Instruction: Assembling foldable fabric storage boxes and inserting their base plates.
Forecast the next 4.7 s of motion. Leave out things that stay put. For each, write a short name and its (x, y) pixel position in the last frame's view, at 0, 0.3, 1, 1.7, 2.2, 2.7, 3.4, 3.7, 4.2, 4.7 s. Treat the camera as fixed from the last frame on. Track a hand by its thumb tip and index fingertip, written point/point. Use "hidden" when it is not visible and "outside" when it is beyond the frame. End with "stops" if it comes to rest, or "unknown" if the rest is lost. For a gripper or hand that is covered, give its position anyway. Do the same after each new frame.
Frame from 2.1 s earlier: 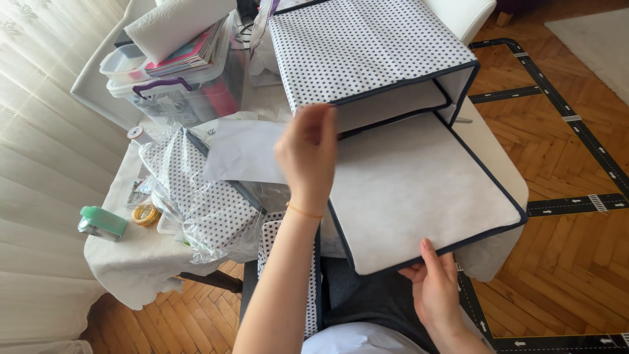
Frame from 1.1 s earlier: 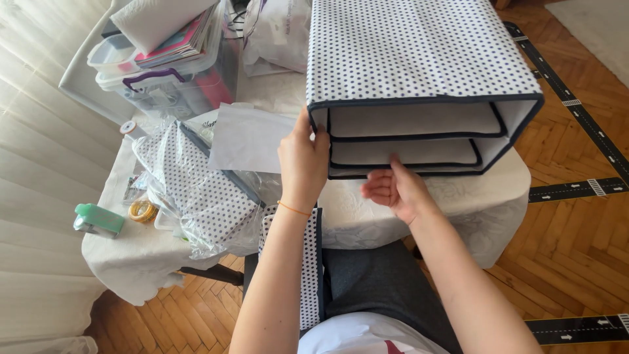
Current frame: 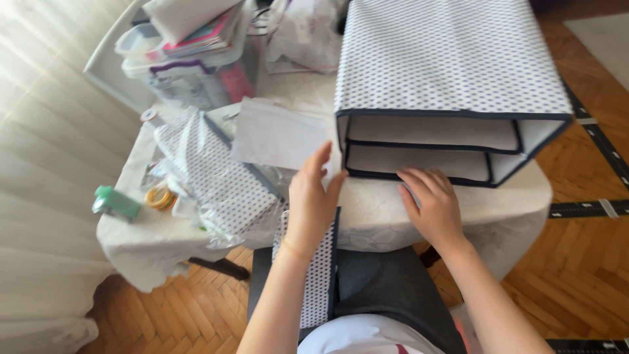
white base plate with navy trim: (418, 162) (398, 181) stops
foldable polka-dot fabric drawer: (314, 270) (303, 265) (322, 244) (358, 233) (370, 240) (383, 238) (406, 244) (399, 258) (373, 273) (392, 274)
left hand: (341, 171)/(325, 140) (288, 216)/(282, 197) (353, 286)/(264, 239) (290, 251)/(284, 207) (260, 254)/(268, 211) (260, 231)/(263, 191) (312, 254)/(273, 199) (362, 287)/(308, 209) (351, 289)/(327, 266) (342, 299)/(342, 296)
right hand: (398, 188)/(398, 174) (345, 223)/(351, 206) (346, 271)/(344, 257) (436, 245)/(423, 228) (487, 241)/(470, 214) (495, 235)/(485, 201) (487, 218)/(473, 210) (455, 232)/(442, 226) (414, 245)/(398, 234) (395, 238)/(410, 215)

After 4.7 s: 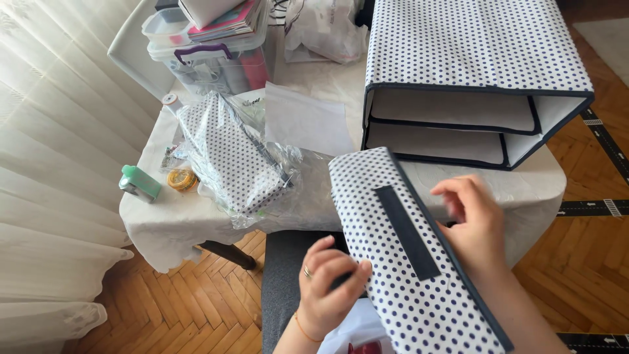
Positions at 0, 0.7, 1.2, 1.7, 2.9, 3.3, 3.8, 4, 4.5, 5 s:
large polka-dot fabric organizer shell: (467, 69) (467, 69) (467, 69) (467, 69) (467, 69) (467, 69) (467, 69) (480, 53) (475, 66) (475, 66)
white base plate with navy trim: (437, 144) (437, 144) (437, 144) (437, 144) (437, 144) (437, 144) (438, 123) (444, 120) (469, 120) (418, 193)
foldable polka-dot fabric drawer: (413, 251) (393, 206) (425, 222) (442, 231) (407, 226) (395, 234) (391, 229) (390, 228) (383, 224) (335, 266)
left hand: (366, 271)/(369, 265) (401, 276)/(410, 255) (387, 267)/(394, 263) (392, 286)/(400, 284) (367, 296)/(369, 290) (358, 306)/(356, 299) (363, 303)/(356, 295) (361, 304)/(354, 295) (366, 294)/(362, 272) (387, 239)/(380, 223)
right hand: (416, 216)/(432, 195) (421, 253)/(415, 229) (459, 235)/(456, 218) (456, 172)/(455, 168) (499, 136)/(490, 143) (456, 137)/(440, 132) (433, 155)/(439, 135) (445, 154)/(441, 139) (442, 163)/(436, 152) (417, 266)/(407, 242)

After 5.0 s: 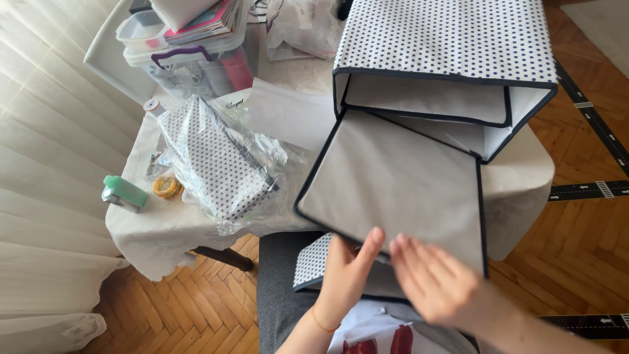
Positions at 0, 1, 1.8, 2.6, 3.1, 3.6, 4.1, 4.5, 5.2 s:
white base plate with navy trim: (398, 192) (321, 214) (238, 213) (421, 332) (349, 322) (335, 278) (346, 237) (364, 251) (381, 253)
foldable polka-dot fabric drawer: (329, 267) (442, 224) (348, 230) (313, 164) (333, 177) (322, 186) (329, 190) (336, 198) (352, 202)
left hand: (380, 237)/(372, 221) (292, 239)/(294, 220) (256, 209)/(247, 169) (311, 284)/(337, 254) (304, 290)/(321, 260) (310, 281)/(333, 246) (297, 270)/(333, 236) (331, 278)/(361, 252) (340, 277)/(382, 257)
right hand: (410, 263)/(399, 240) (424, 310)/(460, 205) (392, 143)/(380, 140) (376, 112)/(380, 100) (389, 123)/(382, 114) (425, 133)/(428, 129) (397, 208)/(404, 198) (436, 209)/(431, 201) (447, 201)/(440, 199)

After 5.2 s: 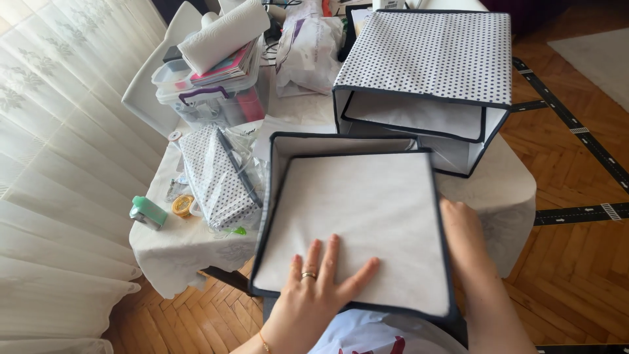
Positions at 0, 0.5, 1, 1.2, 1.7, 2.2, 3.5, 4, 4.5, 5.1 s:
white base plate with navy trim: (356, 228) (343, 213) (348, 208) (349, 208) (352, 209) (350, 211) (354, 207) (349, 203) (345, 210) (349, 209)
foldable polka-dot fabric drawer: (352, 216) (343, 206) (345, 206) (349, 206) (350, 205) (351, 206) (351, 202) (347, 198) (344, 205) (350, 201)
left hand: (338, 280)/(374, 258) (321, 249)/(361, 222) (311, 257)/(359, 213) (317, 264)/(350, 219) (363, 293)/(356, 278) (355, 281)/(352, 274) (359, 279)/(357, 275) (361, 275)/(356, 273) (395, 237)/(388, 216) (414, 239)/(406, 186)
right hand: (439, 213)/(433, 212) (420, 210)/(427, 213) (386, 216)/(395, 174) (355, 234)/(346, 202) (353, 228)/(346, 194) (338, 255)/(316, 230) (319, 264)/(290, 250) (316, 262)/(286, 254) (406, 299)/(402, 279) (419, 280)/(417, 267)

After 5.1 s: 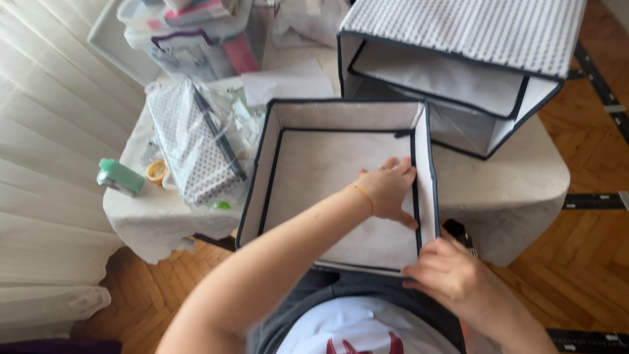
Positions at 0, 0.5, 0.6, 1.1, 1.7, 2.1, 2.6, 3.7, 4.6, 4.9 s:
large polka-dot fabric organizer shell: (454, 51) (454, 51) (454, 51) (454, 51) (454, 51) (454, 51) (454, 51) (454, 51) (454, 51) (450, 22)
white base plate with navy trim: (342, 192) (343, 188) (344, 189) (350, 198) (351, 198) (347, 198) (352, 199) (358, 204) (366, 206) (394, 212)
foldable polka-dot fabric drawer: (342, 187) (345, 181) (346, 183) (353, 191) (352, 191) (349, 190) (356, 191) (362, 196) (373, 198) (396, 209)
left hand: (411, 234)/(411, 171) (409, 275)/(410, 178) (407, 272)/(411, 177) (338, 271)/(393, 189) (385, 188)/(390, 168) (405, 170)/(406, 139) (347, 171)/(308, 135) (284, 251)/(322, 167) (344, 282)/(357, 274) (346, 276)/(370, 274)
right hand: (408, 291)/(408, 276) (409, 292)/(417, 277) (409, 293)/(417, 278) (421, 296)/(427, 279) (434, 220)/(436, 212) (428, 168)/(435, 172) (433, 169)/(441, 185) (442, 168)/(450, 180) (476, 153)/(498, 164) (474, 80)/(498, 25)

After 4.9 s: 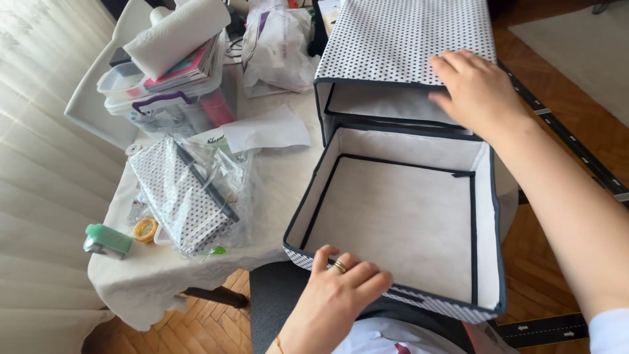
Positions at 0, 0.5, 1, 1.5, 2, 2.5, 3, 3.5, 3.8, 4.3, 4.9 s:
large polka-dot fabric organizer shell: (405, 59) (415, 61) (410, 58) (415, 58) (413, 53) (417, 57) (414, 54) (408, 61) (404, 62) (406, 58) (379, 87)
white base plate with navy trim: (393, 221) (381, 209) (383, 198) (390, 196) (392, 206) (390, 200) (392, 197) (394, 193) (396, 194) (395, 192) hidden
foldable polka-dot fabric drawer: (395, 218) (387, 207) (391, 198) (398, 193) (397, 199) (392, 198) (395, 197) (404, 193) (403, 193) (404, 191) (388, 187)
left hand: (362, 291)/(384, 284) (364, 273)/(386, 261) (369, 262)/(390, 243) (386, 261)/(402, 252) (372, 268)/(392, 265) (368, 252)/(351, 234) (371, 220)/(345, 235) (384, 221)/(369, 238) (381, 226)/(369, 242) (366, 226)/(359, 238) (353, 162)/(349, 173)
right hand: (434, 100)/(442, 56) (459, 69)/(446, 53) (442, 88)/(436, 60) (436, 80)/(436, 57) (439, 78)/(440, 56) (446, 75)/(443, 59) (445, 83)/(441, 61) (445, 84)/(439, 67) (436, 87)/(430, 72) (441, 80)/(441, 68) (414, 124)/(406, 107)

